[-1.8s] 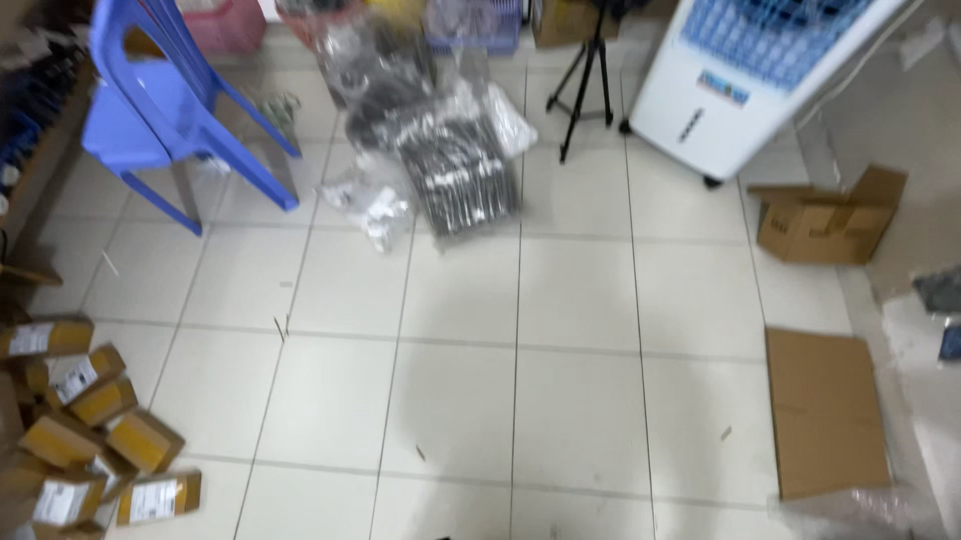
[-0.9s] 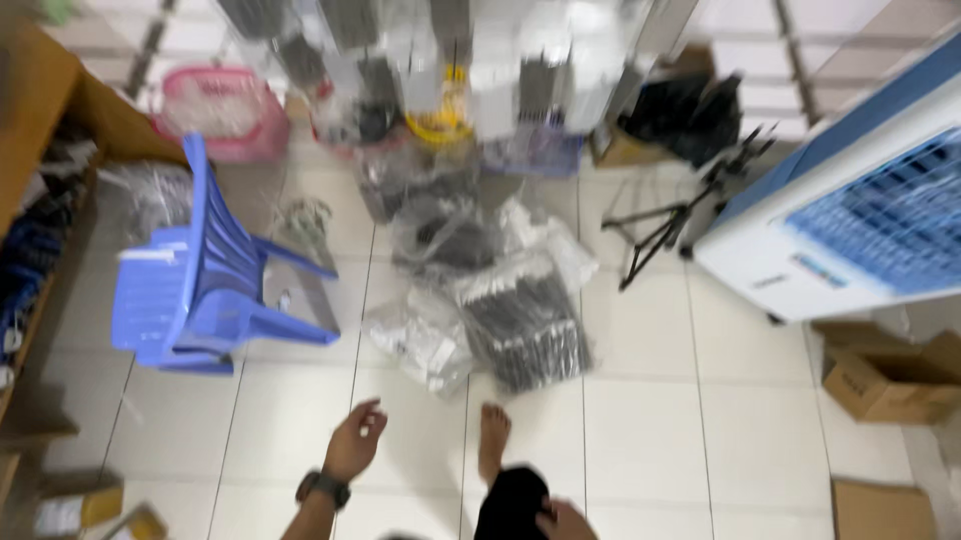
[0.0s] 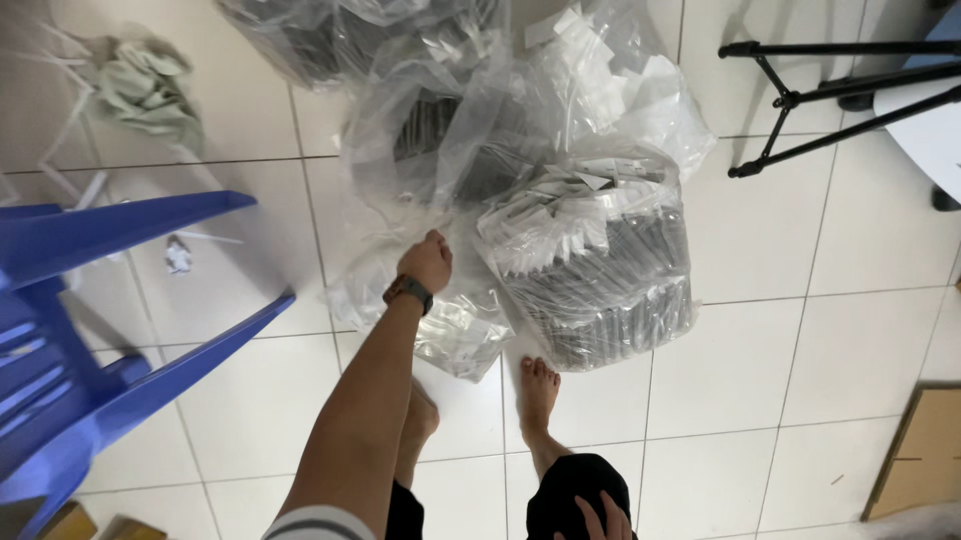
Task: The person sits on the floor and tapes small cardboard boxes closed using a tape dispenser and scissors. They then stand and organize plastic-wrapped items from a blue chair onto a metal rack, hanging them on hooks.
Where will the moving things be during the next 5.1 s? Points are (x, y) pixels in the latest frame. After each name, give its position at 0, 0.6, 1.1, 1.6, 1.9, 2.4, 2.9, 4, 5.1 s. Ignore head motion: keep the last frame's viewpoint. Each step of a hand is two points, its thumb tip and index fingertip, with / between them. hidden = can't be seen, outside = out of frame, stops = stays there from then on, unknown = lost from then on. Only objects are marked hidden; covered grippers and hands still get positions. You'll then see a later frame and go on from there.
blue plastic chair: (53, 353) (53, 353) (68, 458) outside outside stops
large clear plastic bag of phone cases: (428, 307) (466, 462) outside outside outside outside outside hidden hidden
left hand: (455, 238)/(446, 229) outside outside outside outside outside (229, 534)/(242, 512) unknown
right hand: (548, 522)/(573, 491) (542, 499)/(513, 438) unknown

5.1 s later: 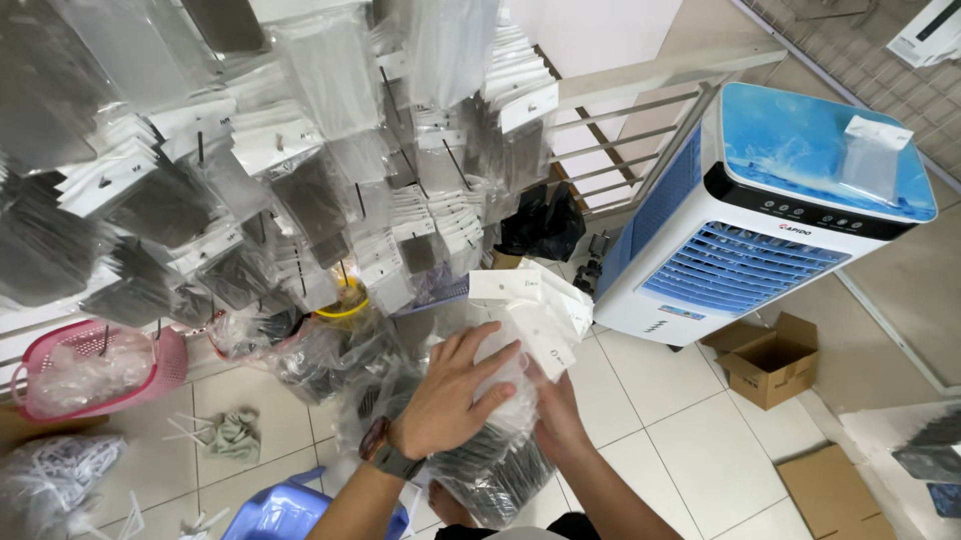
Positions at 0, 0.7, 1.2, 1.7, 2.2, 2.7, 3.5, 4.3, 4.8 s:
stack of packaged clear phone cases: (526, 337) (565, 239) (543, 234) (545, 251) (535, 240) (539, 254) (539, 232) (552, 235) (559, 232)
packaged clear phone case: hidden hidden (535, 207) (469, 156) (464, 123) hidden hidden hidden hidden
packaged clear phone case: hidden hidden hidden hidden (511, 201) (466, 152) (463, 135) hidden hidden
left hand: (509, 386)/(509, 343) (473, 146)/(445, 100) (532, 198)/(512, 184) (463, 141)/(450, 105) (515, 180)/(501, 147) (466, 132)/(450, 92) (525, 201)/(498, 177) (483, 148)/(467, 120) (486, 165)/(473, 165)
right hand: (527, 364)/(532, 344) (584, 250)/(570, 246) (557, 247)/(544, 242) (557, 258)/(548, 255) (558, 244)/(542, 245) (555, 253)/(548, 250) (547, 240)/(537, 235) (581, 252)/(557, 250) (581, 250)/(556, 247)

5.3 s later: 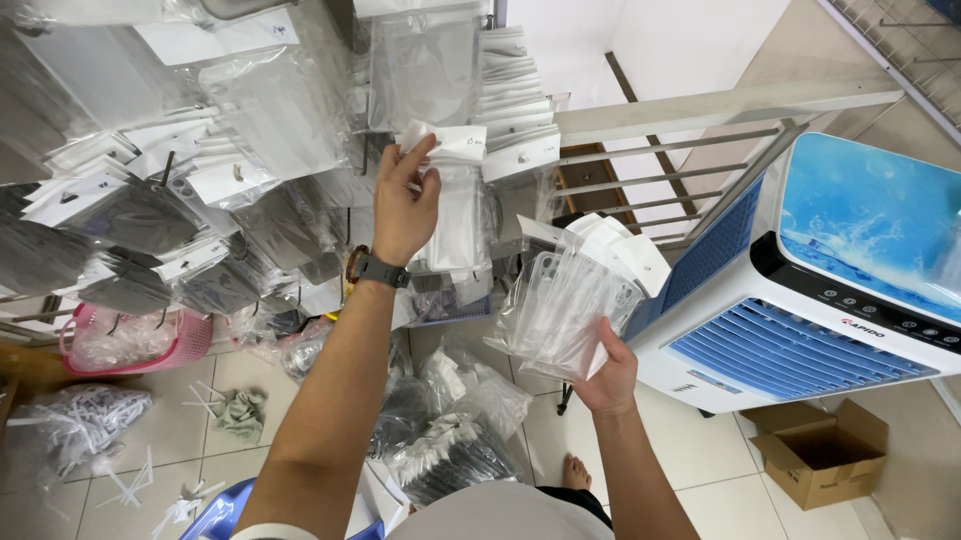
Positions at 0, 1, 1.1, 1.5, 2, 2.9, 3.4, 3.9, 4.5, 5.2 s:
stack of packaged clear phone cases: (578, 297) (548, 292) (544, 291) (548, 285) (550, 276) (535, 269) (538, 262) (525, 269) (567, 271) (534, 272)
packaged clear phone case: hidden hidden hidden hidden hidden hidden hidden hidden (493, 251) (446, 202)
left hand: (434, 174)/(436, 136) (442, 160)/(440, 129) (441, 160)/(442, 130) (432, 158)/(435, 132) (436, 156)/(442, 124) (437, 170)/(437, 141) (475, 208)/(469, 185) (505, 238)/(488, 198) (504, 255)/(451, 195) (452, 186)/(432, 143)
right hand: (606, 320)/(580, 305) (574, 313)/(555, 302) (573, 314)/(554, 299) (577, 310)/(554, 295) (580, 302)/(556, 291) (559, 288)/(547, 271) (562, 288)/(549, 267) (532, 295)/(529, 277) (566, 301)/(551, 281) (555, 294)/(557, 274)

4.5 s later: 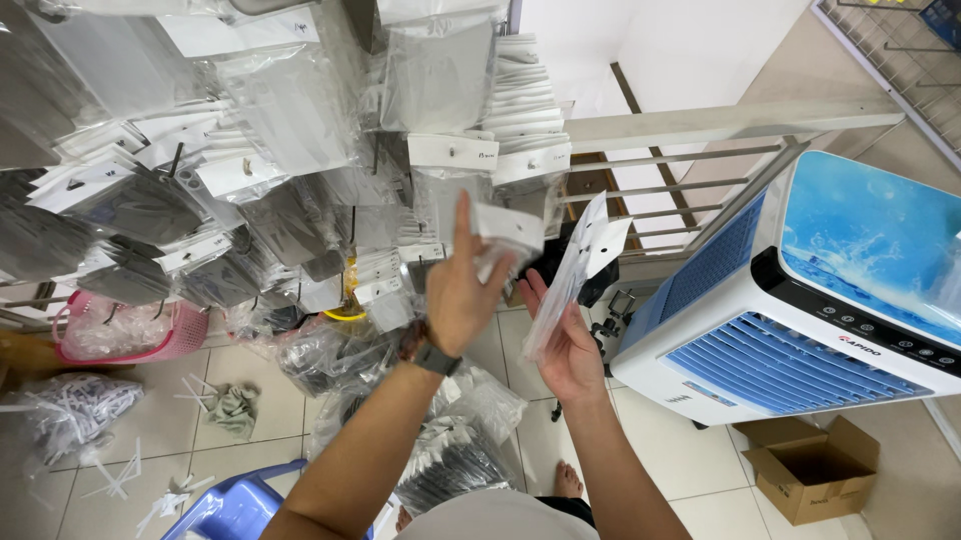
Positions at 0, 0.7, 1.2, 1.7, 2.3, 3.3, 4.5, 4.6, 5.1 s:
stack of packaged clear phone cases: (571, 278) (538, 277) (538, 273) (547, 298) (564, 322) hidden hidden hidden hidden
packaged clear phone case: (499, 255) (454, 204) (452, 182) hidden hidden hidden hidden hidden hidden
left hand: (510, 259)/(460, 197) (461, 189)/(442, 146) (469, 214)/(459, 198) (467, 186)/(454, 157) (524, 252)/(508, 245) (453, 163)/(397, 146) outside outside outside
right hand: (569, 308)/(554, 288) (558, 300)/(560, 281) (560, 298)/(563, 278) (555, 310)/(546, 300) (545, 307)/(508, 311) (584, 414)/(566, 414) outside outside outside

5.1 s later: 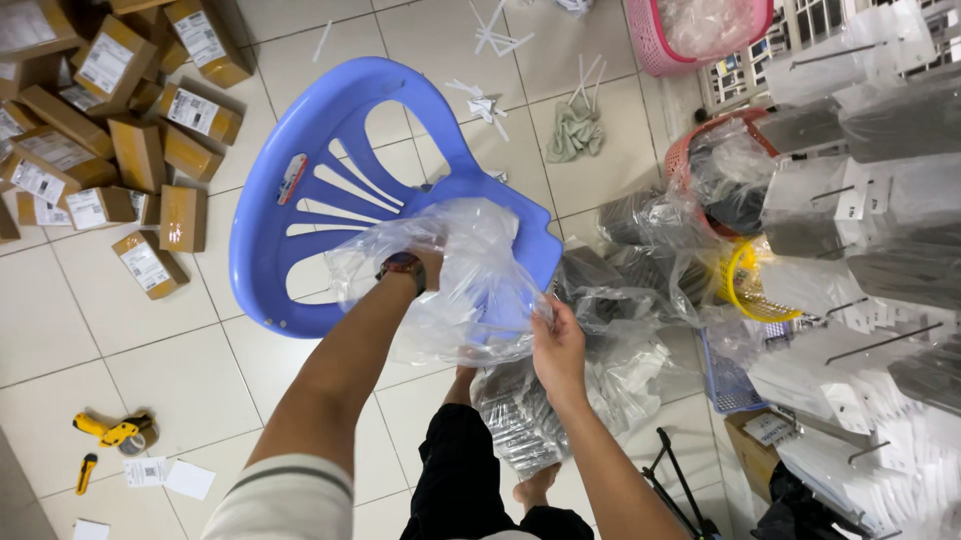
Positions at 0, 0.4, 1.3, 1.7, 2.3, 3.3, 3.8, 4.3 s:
large clear plastic bag of phone cases: (443, 282) (456, 288) (455, 239) outside stops
thick stack of packaged clear phone cases: hidden hidden (440, 225) (343, 196) (716, 398) outside outside outside
left hand: (442, 283)/(448, 233) (449, 280)/(466, 225) (420, 251)/(436, 197) (310, 234)/(226, 185) (670, 528)/(640, 390) outside outside outside
right hand: (535, 315)/(539, 298) (541, 317)/(544, 304) (518, 267)/(545, 246) (480, 331)/(498, 287) (739, 479)/(690, 398) outside outside outside

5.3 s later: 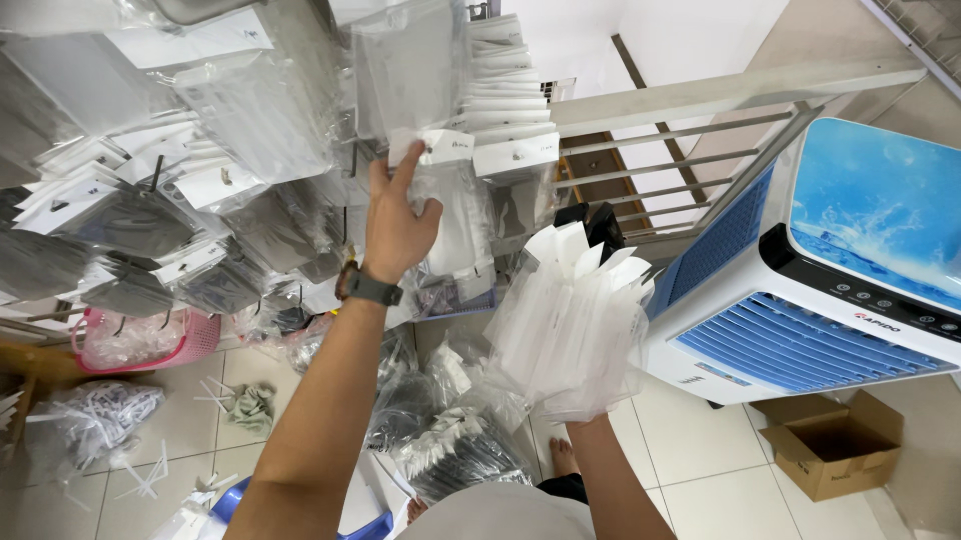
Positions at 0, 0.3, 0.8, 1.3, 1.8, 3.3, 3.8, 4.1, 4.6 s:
thick stack of packaged clear phone cases: (568, 322) (567, 323) (562, 338) (579, 330) (589, 339) (543, 336) (553, 339) (555, 339) (543, 332)
packaged clear phone case: hidden hidden hidden (468, 245) (495, 288) (440, 177) hidden hidden hidden
packaged clear phone case: hidden hidden hidden hidden hidden hidden (470, 212) (444, 196) (438, 182)
left hand: (431, 199)/(417, 143) (520, 286)/(527, 261) (534, 306)/(518, 271) (459, 258)/(437, 216) (513, 290)/(488, 246) (542, 336)/(504, 277) (469, 236)/(432, 185) (443, 202)/(417, 152) (553, 315)/(528, 259)
right hand: (601, 325)/(564, 303) (598, 325)/(557, 304) (569, 323)/(523, 312) (580, 320)/(533, 311) (589, 320)/(540, 315) (592, 343)/(555, 339) (584, 365)/(559, 352) (587, 368)/(563, 353) (570, 357)/(545, 339)

